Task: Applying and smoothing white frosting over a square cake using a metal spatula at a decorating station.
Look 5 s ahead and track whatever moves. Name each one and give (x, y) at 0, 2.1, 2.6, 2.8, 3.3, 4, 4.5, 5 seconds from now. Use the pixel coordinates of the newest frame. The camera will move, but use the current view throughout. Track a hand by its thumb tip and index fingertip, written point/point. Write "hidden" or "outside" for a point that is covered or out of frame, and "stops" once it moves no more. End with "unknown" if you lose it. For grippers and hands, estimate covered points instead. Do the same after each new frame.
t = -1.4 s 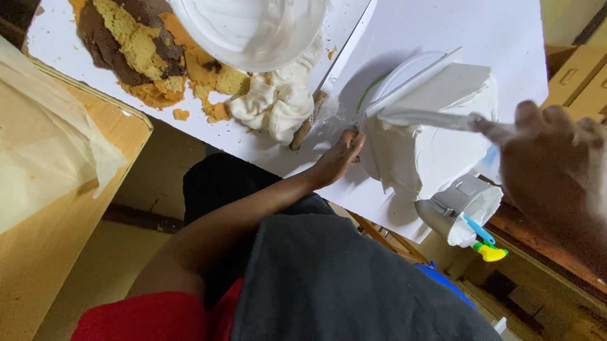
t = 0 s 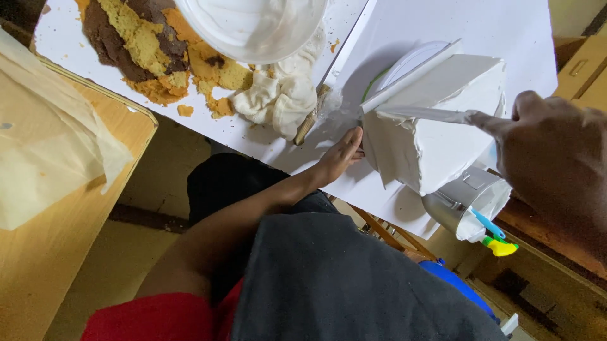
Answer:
metal icing spatula with black handle: (465, 117) (535, 247) (480, 236) (498, 247) (491, 242) (483, 239) (555, 184) (497, 148)
square white frosted cake on turntable: (436, 123) (454, 123) (468, 128) (468, 128) (468, 128) (463, 131) (448, 135) (446, 128)
left hand: (359, 134)/(363, 125) (357, 144)/(348, 138) (393, 198)/(390, 192) (395, 198)/(392, 191) (389, 183)/(385, 176) (385, 163)/(363, 141) (378, 143)/(367, 123) (371, 150)/(373, 144)
right hand: (493, 129)/(474, 102) (535, 284)/(543, 274) (483, 235)/(478, 238) (504, 250)/(494, 247) (495, 244)/(486, 242) (486, 247)/(477, 250) outside/(601, 196) (547, 167)/(515, 135)

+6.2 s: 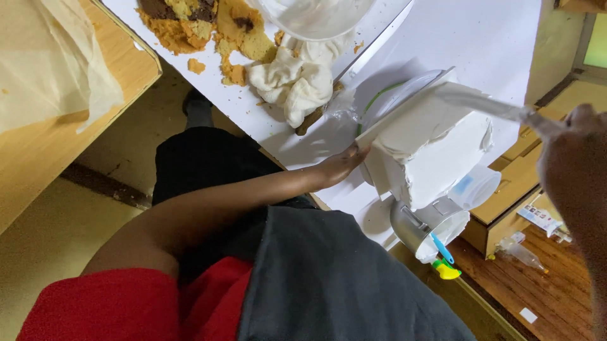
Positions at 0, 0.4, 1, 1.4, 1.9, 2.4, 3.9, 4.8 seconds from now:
metal icing spatula with black handle: (517, 114) (498, 126) (466, 146) (475, 133) (458, 143) (468, 156) (468, 163) (467, 164)
left hand: (367, 147)/(362, 138) (375, 132)/(376, 122) (370, 118)/(368, 116) (361, 130)/(363, 127) (372, 115)/(370, 109) (364, 132)/(364, 130) (360, 134)/(361, 134) (354, 133)/(361, 135)

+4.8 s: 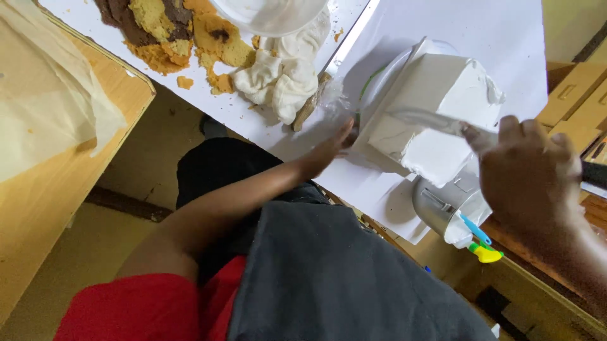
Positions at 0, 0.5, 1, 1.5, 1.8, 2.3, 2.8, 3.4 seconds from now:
metal icing spatula with black handle: (465, 130) (476, 103) (497, 129) (500, 240) (500, 263) (455, 238) (470, 255) (470, 255)
crumpled white cloth: (282, 76) (282, 76) (282, 76) (282, 76) (282, 76) (304, 56) (327, 66) (315, 56)
left hand: (348, 121)/(361, 122) (352, 114)/(357, 110) (341, 113)/(350, 109) (328, 132)/(339, 123) (349, 147)/(344, 141) (313, 100)/(301, 85) (344, 110)/(330, 92) (319, 104)/(309, 97)
right hand: (491, 139)/(476, 122) (494, 105)/(490, 95) (482, 116)/(499, 129) (505, 247)/(510, 248) (489, 272)/(491, 265) (455, 231)/(463, 225) (414, 240)/(416, 199) (324, 121)/(320, 121)

